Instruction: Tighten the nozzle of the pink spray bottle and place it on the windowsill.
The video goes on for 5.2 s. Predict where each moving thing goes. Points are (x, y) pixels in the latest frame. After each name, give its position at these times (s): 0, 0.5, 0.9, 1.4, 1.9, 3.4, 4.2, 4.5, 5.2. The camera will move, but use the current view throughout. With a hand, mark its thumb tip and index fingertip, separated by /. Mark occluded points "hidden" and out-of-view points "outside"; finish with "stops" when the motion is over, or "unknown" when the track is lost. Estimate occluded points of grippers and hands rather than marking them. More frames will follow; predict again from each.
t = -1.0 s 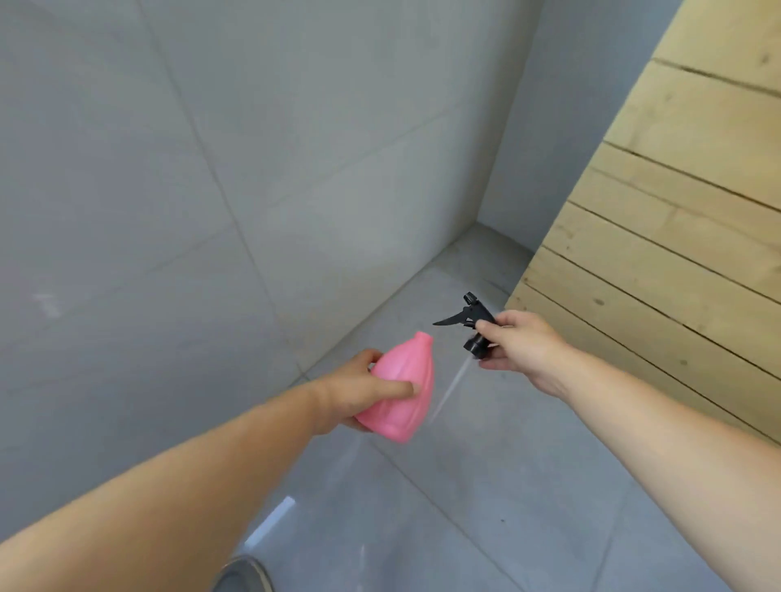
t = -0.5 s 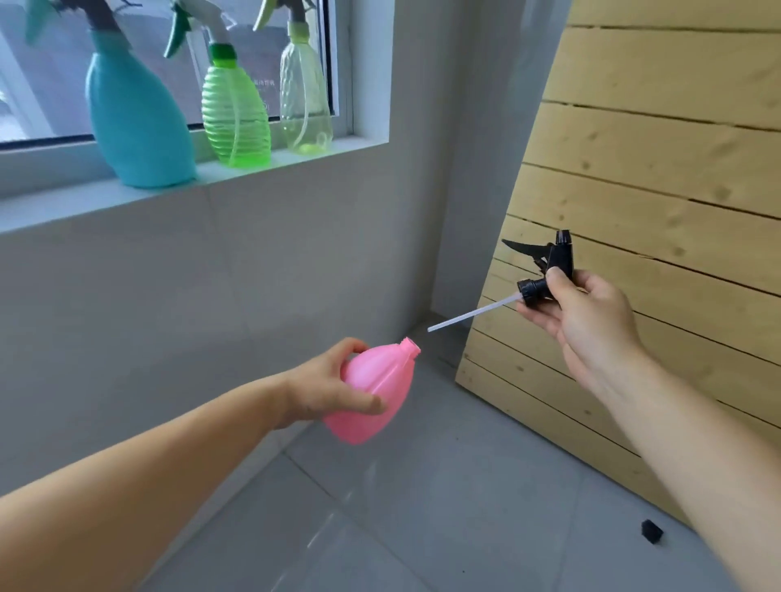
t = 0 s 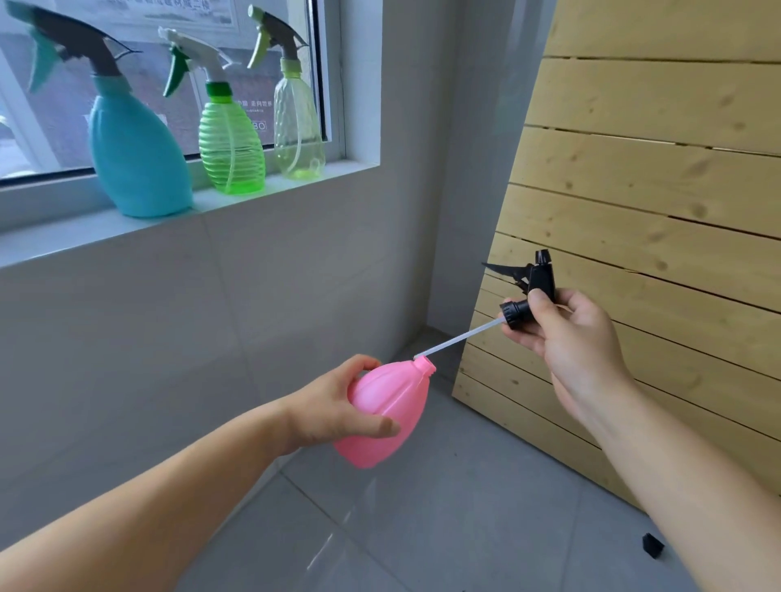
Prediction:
pink spray bottle: (384, 410) (388, 409) (404, 413) (403, 418) (416, 417) (418, 421) (421, 416) (424, 421) (313, 274)
black trigger spray nozzle: (535, 284) (520, 293) (463, 321) (458, 327) (454, 326) (450, 328) (445, 310) (442, 314) (277, 149)
left hand: (394, 430)/(390, 376) (404, 422)/(398, 376) (415, 422)/(420, 376) (417, 420)/(423, 386) (437, 422)/(425, 402) (437, 412)/(421, 410) (448, 420)/(430, 388) (448, 414)/(441, 393) (310, 250)/(302, 254)
right hand: (536, 293)/(530, 297) (521, 300)/(515, 303) (463, 335)/(456, 330) (448, 363)/(447, 340) (445, 345)/(444, 351) (444, 347)/(440, 360) (448, 336)/(434, 339) (448, 335)/(432, 342) (341, 301)/(340, 241)

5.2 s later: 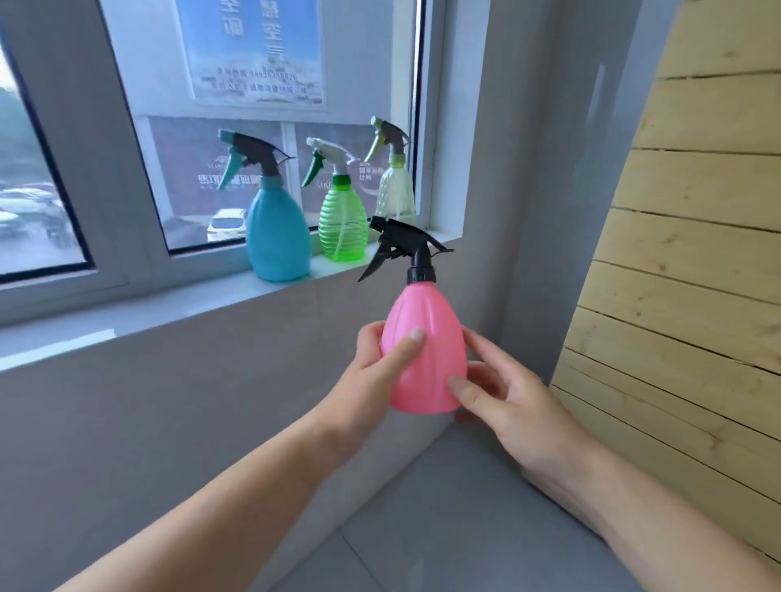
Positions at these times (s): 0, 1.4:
pink spray bottle: (423, 349) (172, 257)
black trigger spray nozzle: (405, 243) (139, 157)
left hand: (430, 331)/(409, 327) (172, 259)/(161, 229)
right hand: (449, 377)/(449, 321) (181, 263)/(197, 216)

